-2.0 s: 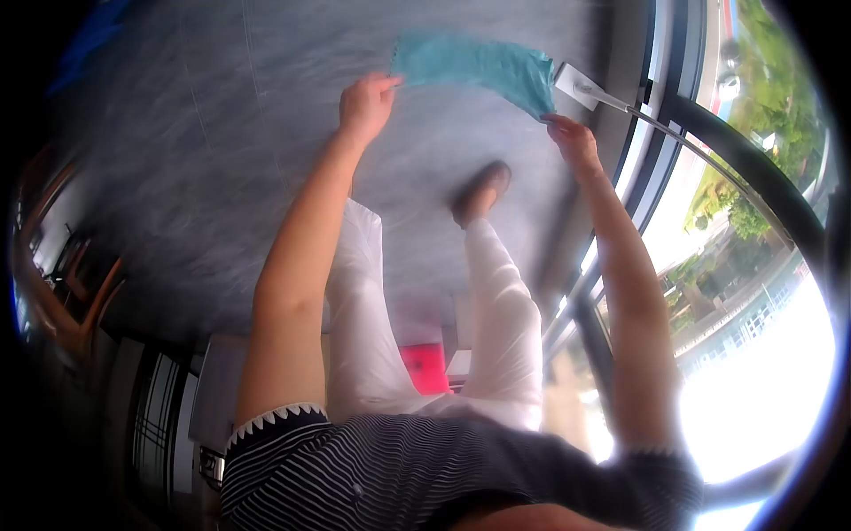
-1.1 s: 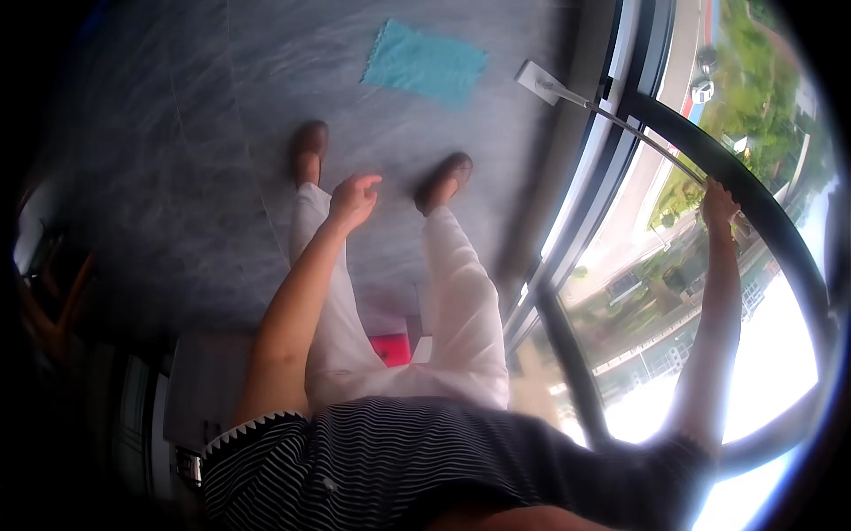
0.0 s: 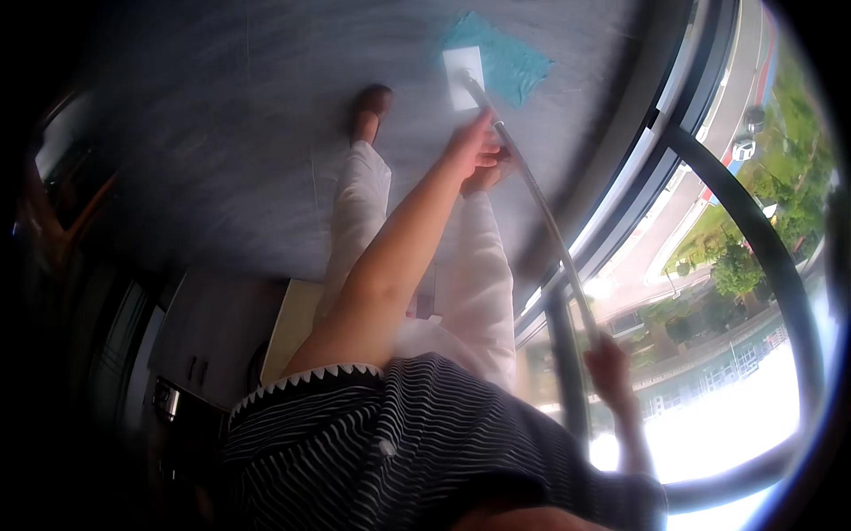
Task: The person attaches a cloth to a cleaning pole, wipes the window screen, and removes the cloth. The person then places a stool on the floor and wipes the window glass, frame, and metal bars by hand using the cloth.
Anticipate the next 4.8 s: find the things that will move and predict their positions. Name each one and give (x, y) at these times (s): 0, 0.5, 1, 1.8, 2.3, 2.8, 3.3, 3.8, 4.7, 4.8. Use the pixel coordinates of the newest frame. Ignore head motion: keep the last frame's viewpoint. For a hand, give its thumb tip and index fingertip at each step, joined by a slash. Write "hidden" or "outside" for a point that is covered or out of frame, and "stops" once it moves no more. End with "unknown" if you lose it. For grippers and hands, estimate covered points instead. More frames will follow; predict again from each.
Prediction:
teal cleaning cloth: (503, 60) (503, 60) (503, 60) (503, 60) (503, 60) (503, 60) (494, 56) (424, 31) hidden hidden
metal cleaning pole with white flat head: (539, 199) (446, 220) (540, 205) (547, 145) (546, 138) (517, 127) (588, 114) (551, 185) hidden hidden
left hand: (488, 110)/(487, 122) (365, 86)/(380, 97) (466, 117)/(474, 129) (426, 175)/(431, 179) (422, 176)/(427, 180) (425, 180)/(428, 183) (394, 165)/(400, 165) (375, 148)/(379, 145) unknown
right hand: (587, 353)/(592, 341) (543, 419)/(553, 384) (603, 379)/(609, 332) (641, 287)/(636, 250) (643, 276)/(640, 249) (589, 228)/(597, 228) (677, 162)/(675, 149) (638, 301)/(634, 282) unknown

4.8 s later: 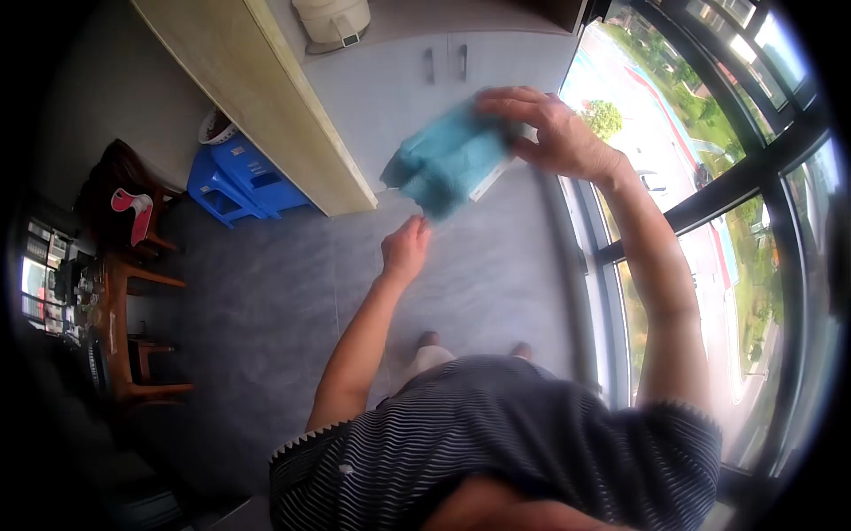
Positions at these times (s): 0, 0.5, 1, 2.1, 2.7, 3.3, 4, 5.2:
teal cleaning cloth: (449, 153) (447, 109) (461, 141) (505, 148) outside outside outside hidden
metal cleaning pole with white flat head: (423, 223) (441, 198) (481, 222) hidden (679, 96) (686, 58) (685, 23) hidden
gray-framed mesh window screen: hidden hidden (617, 8) (617, 8) (617, 8) (617, 8) outside hidden
left hand: (428, 229)/(423, 222) (443, 213)/(439, 201) (490, 222)/(489, 212) (542, 189)/(540, 185) (684, 113)/(680, 109) (702, 45)/(693, 47) outside unknown
right hand: (516, 134)/(480, 105) (588, 165)/(586, 115) (700, 210)/(695, 172) (686, 163)/(690, 159) (629, 243)/(625, 211) (689, 229)/(684, 218) (709, 162)/(707, 144) (698, 3)/outside

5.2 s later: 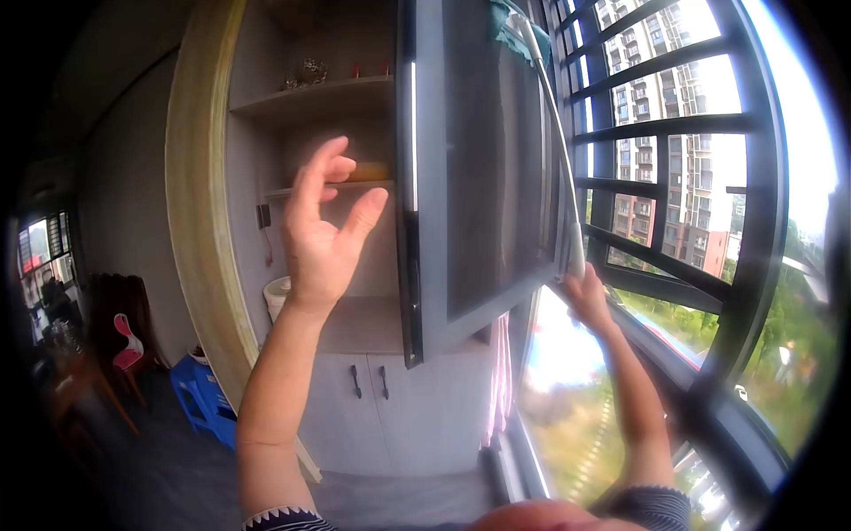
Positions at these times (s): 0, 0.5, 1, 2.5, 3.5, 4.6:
teal cleaning cloth: (519, 29) outside outside outside hidden hidden
metal cleaning pole with white flat head: (564, 153) (583, 120) (565, 40) (519, 111) (538, 31) (549, 29)
gray-framed mesh window screen: (485, 153) (485, 153) (485, 153) (470, 143) stops
right hand: (567, 274)/(571, 266) (594, 192)/(603, 165) (582, 120)/(586, 98) (534, 236)/(544, 193) (543, 68)/(543, 37) (552, 61)/(555, 32)

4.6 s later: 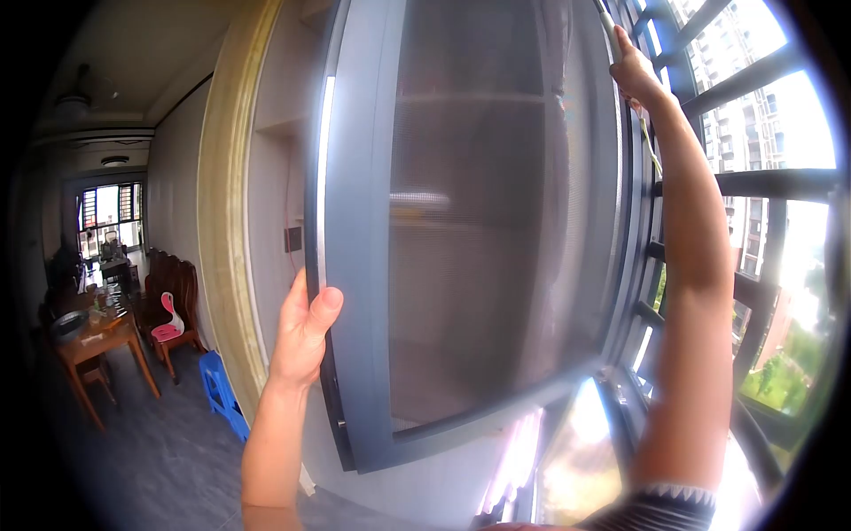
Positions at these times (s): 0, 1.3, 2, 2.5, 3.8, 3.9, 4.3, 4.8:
metal cleaning pole with white flat head: (606, 21) (612, 259) (580, 158) (606, 23) (599, 17) (611, 17) (625, 25) (632, 10)
gray-framed mesh window screen: (465, 206) (469, 253) (457, 248) (449, 236) (468, 224) stops
right hand: (617, 69)/(616, 27) (562, 420)/(590, 389) (560, 309)/(590, 256) (600, 71)/(607, 30) (605, 57)/(602, 9) (622, 60)/(617, 14) (639, 80)/(637, 38) (653, 61)/(649, 26)

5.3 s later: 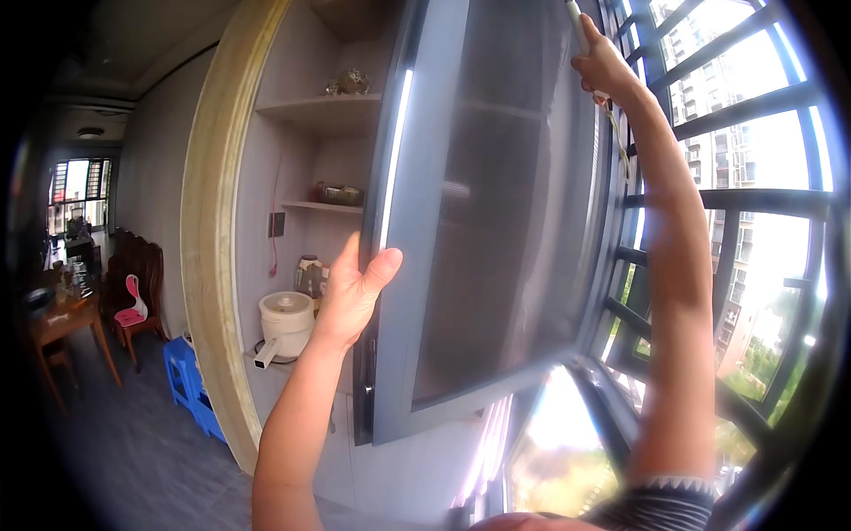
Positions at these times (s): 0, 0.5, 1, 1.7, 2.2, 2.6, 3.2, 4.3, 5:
teal cleaning cloth: hidden (511, 136) (534, 88) (549, 191) (494, 231) (484, 250) (482, 144) hidden (483, 210)
metal cleaning pole with white flat head: (577, 21) (518, 315) (544, 286) (519, 380) (532, 383) (524, 381) (539, 333) (516, 311) (479, 365)
gray-framed mesh window screen: (489, 206) (483, 228) (489, 232) (528, 285) (528, 285) (528, 285) (494, 263) (489, 267) (487, 275)
left hand: (394, 250)/(396, 238) (395, 249)/(398, 245) (399, 255)/(399, 242) (550, 133)/(529, 118) (517, 105)/(521, 97) (505, 130)/(495, 108) (382, 184)/(399, 202) (385, 190)/(403, 212) (386, 188)/(403, 205)
right hand: (578, 59)/(583, 15) (451, 522)/(482, 498) (483, 493)/(521, 460) outside outside outside (519, 481)/(534, 458) (468, 454)/(480, 454) (424, 527)/(438, 526)

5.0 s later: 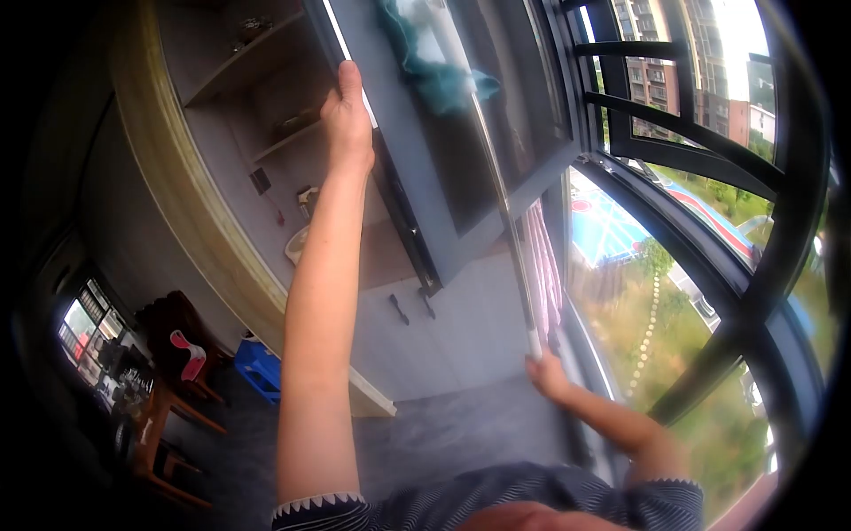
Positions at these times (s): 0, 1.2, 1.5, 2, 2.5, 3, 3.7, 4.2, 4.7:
teal cleaning cloth: (432, 56) (525, 5) outside hidden hidden hidden (496, 37) (497, 145) (475, 138)
metal cleaning pole with white flat head: (497, 186) (568, 101) (562, 50) outside outside outside (546, 140) (532, 257) (521, 239)
gray-framed mesh window screen: (463, 93) (451, 66) (443, 60) (433, 45) (429, 45) (439, 57) (458, 107) (446, 114) (445, 137)
left hand: (344, 61)/(363, 73) (331, 67)/(355, 77) (334, 69)/(358, 80) (333, 69)/(353, 76) (339, 65)/(358, 73) (335, 74)/(357, 81) (347, 64)/(365, 72) (341, 67)/(351, 74) (356, 82)/(324, 83)
right hand: (526, 360)/(536, 353) (582, 231)/(586, 228) (577, 165)/(581, 169) outside outside outside (546, 287)/(553, 281) (540, 402)/(544, 392) (534, 383)/(540, 382)

